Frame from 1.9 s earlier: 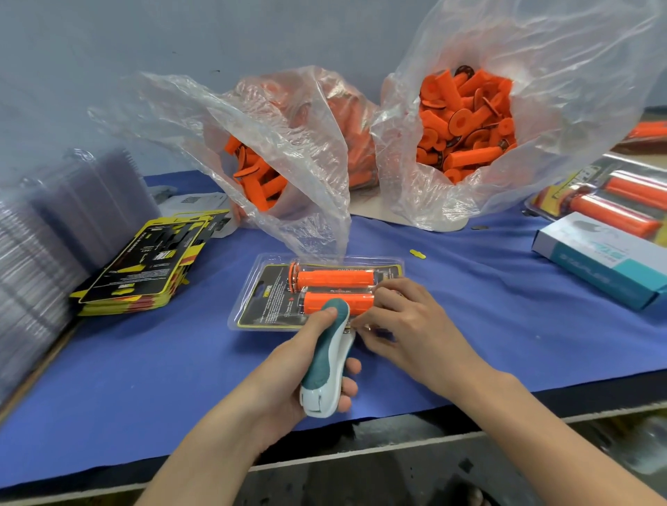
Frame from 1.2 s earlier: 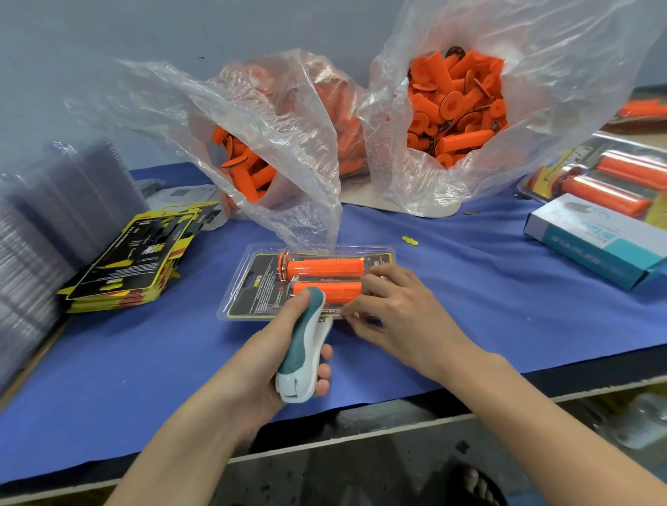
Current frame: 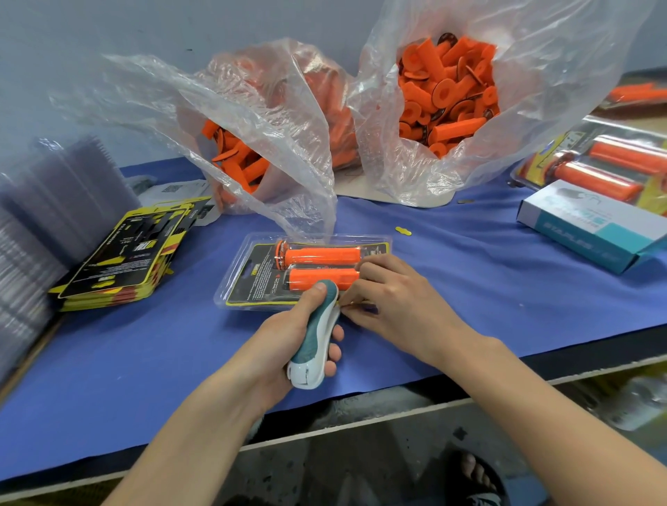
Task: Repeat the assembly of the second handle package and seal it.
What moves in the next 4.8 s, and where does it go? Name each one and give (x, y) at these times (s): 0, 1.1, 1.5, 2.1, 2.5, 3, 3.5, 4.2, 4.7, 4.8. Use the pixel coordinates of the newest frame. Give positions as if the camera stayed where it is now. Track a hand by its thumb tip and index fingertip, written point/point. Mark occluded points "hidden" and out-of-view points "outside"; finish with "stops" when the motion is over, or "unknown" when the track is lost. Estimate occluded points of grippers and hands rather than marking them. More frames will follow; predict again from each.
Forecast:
teal and white stapler: (314, 335) (327, 348) (302, 339) (133, 300) (151, 295) (200, 302) (213, 314) (171, 324) (238, 390) (247, 378)
blister package with two orange grips: (304, 272) (312, 273) (307, 274) (308, 284) (359, 309) (370, 305) (333, 290) (287, 287) stops
left hand: (331, 281)/(348, 316) (335, 284)/(346, 337) (331, 283)/(351, 332) (120, 254)/(173, 266) (145, 255)/(184, 263) (240, 264)/(287, 275) (274, 274)/(305, 293) (234, 296)/(265, 308) (300, 323)/(323, 385) (302, 310)/(328, 364)
right hand: (347, 304)/(347, 301) (318, 279)/(321, 315) (339, 278)/(319, 300) (333, 311)/(327, 312) (408, 281)/(398, 285) (367, 249)/(352, 246) (333, 341)/(349, 324) (338, 329)/(338, 330) (333, 331)/(328, 322) (337, 328)/(336, 323)

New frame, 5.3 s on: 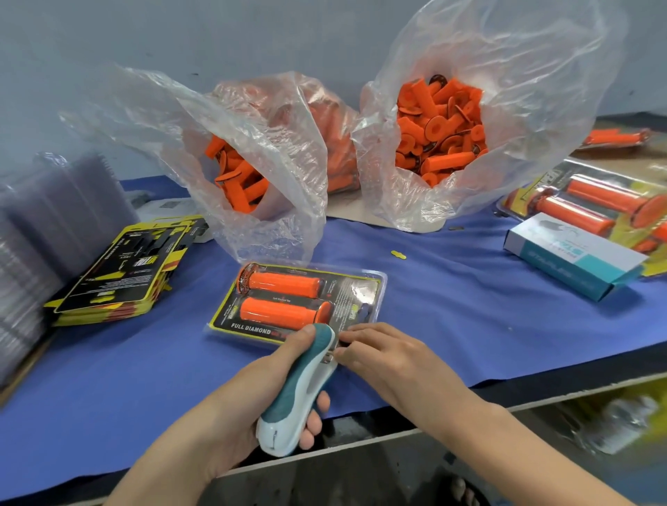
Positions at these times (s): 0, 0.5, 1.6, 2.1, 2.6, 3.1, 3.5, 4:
teal and white stapler: (298, 389) (316, 376) (325, 378) (259, 425) (142, 354) stops
blister package with two orange grips: (297, 305) (300, 306) (300, 301) (304, 307) (312, 299) (319, 237) (307, 266) (324, 299)
left hand: (316, 322)/(347, 358) (340, 319)/(355, 370) (346, 313)/(359, 369) (304, 369)/(279, 419) (230, 347)/(206, 292) (256, 263)/(259, 274) (250, 271)/(286, 287) (262, 251)/(287, 268)
right hand: (351, 365)/(338, 356) (349, 357)/(348, 355) (336, 315)/(331, 345) (348, 330)/(335, 336) (353, 325)/(345, 323) (411, 220)/(389, 218) (358, 243)/(347, 276) (362, 267)/(353, 300)

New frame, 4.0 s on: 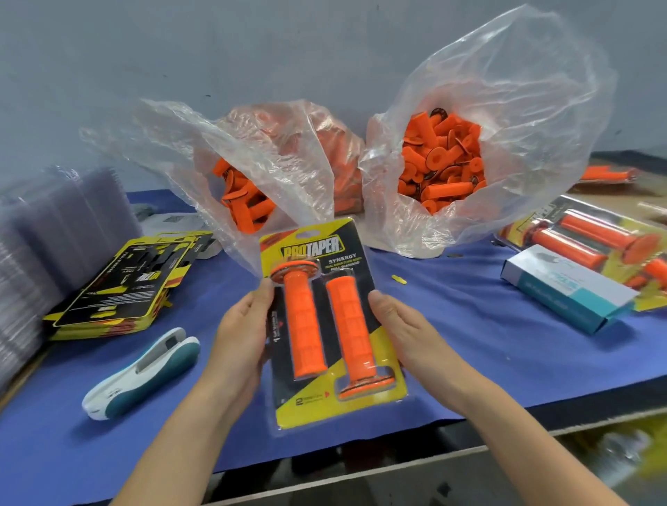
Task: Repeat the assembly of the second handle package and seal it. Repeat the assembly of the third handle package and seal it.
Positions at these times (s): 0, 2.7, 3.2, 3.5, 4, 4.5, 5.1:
left hand: (270, 274)/(293, 290) (265, 315)/(284, 307) (98, 211)/(103, 204) outside outside outside outside
right hand: (368, 294)/(358, 326) (289, 308)/(290, 318) (256, 313)/(265, 329) (249, 309)/(260, 322) (103, 291)/(108, 315) (9, 240)/outside outside

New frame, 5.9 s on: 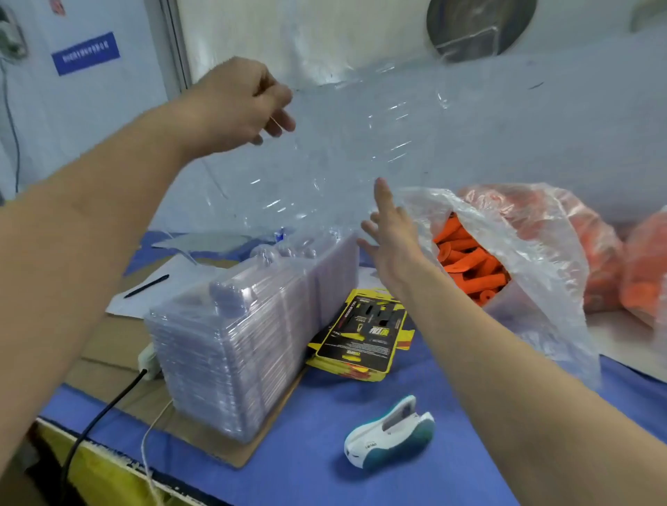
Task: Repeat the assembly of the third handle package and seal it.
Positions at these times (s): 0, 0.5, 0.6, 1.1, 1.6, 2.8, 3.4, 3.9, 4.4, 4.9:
empty clear plastic clamshell: (333, 146) (652, 358) outside outside outside outside stops
black and yellow insert card: (363, 331) (363, 331) (363, 331) (363, 331) (363, 331) (375, 270) (569, 408) (606, 485) (579, 488) (581, 486)
left hand: (289, 85)/(285, 109) (524, 305)/(506, 315) (587, 371)/(558, 380) (610, 421)/(610, 419) (510, 412)/(520, 417) (350, 271)/(350, 287) (486, 352)/(495, 362) (523, 479)/(529, 481) outside outside
right hand: (378, 180)/(390, 205) outside outside outside outside/(642, 438) (556, 366)/(537, 345) outside outside outside outside/(652, 465)

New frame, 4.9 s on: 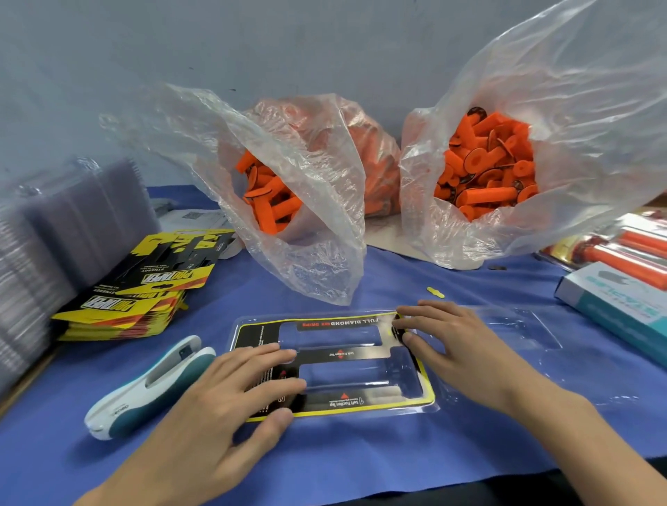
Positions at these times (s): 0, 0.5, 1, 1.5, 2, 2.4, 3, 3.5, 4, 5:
black and yellow insert card: (329, 364) (314, 368) (315, 371) (317, 369) (317, 370) (323, 363) (338, 368) (327, 367) (327, 368) (323, 371)
left hand: (289, 410)/(310, 390) (409, 394)/(413, 338) (418, 383)/(412, 341) (410, 397)/(407, 385) (425, 407)/(425, 411) (430, 403)/(429, 405) (260, 321)/(262, 309) (287, 310)/(261, 307) (272, 317)/(263, 313) (254, 328)/(250, 346)
right hand: (407, 336)/(389, 325) (402, 337)/(386, 331) (410, 338)/(399, 327) (403, 351)/(398, 345) (403, 349)/(400, 344) (403, 328)/(396, 334) (410, 328)/(398, 331) (312, 354)/(309, 318) (314, 355)/(308, 321) (388, 338)/(365, 319)

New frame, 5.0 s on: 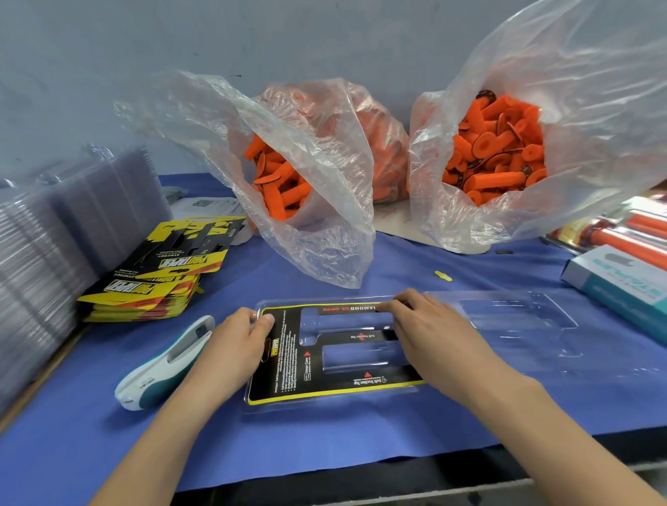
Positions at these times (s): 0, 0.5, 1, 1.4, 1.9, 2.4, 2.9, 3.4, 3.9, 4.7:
black and yellow insert card: (336, 349) (342, 350) (337, 353) (338, 351) (341, 353) (338, 352) (347, 348) (350, 349) (352, 347) (344, 350)
left hand: (269, 310)/(265, 327) (267, 311)/(264, 329) (269, 310)/(266, 328) (268, 311)/(264, 332) (268, 308)/(253, 293) (426, 418)/(433, 393) (331, 353)/(335, 319) (315, 340)/(307, 302) (317, 317)/(316, 302) (253, 254)/(260, 255)
right hand: (398, 319)/(376, 301) (437, 329)/(404, 312) (431, 378)/(404, 320) (426, 364)/(407, 316) (430, 365)/(407, 324) (420, 338)/(400, 322) (421, 341)/(402, 324) (426, 339)/(409, 324) (427, 337)/(410, 323) (430, 290)/(410, 280)

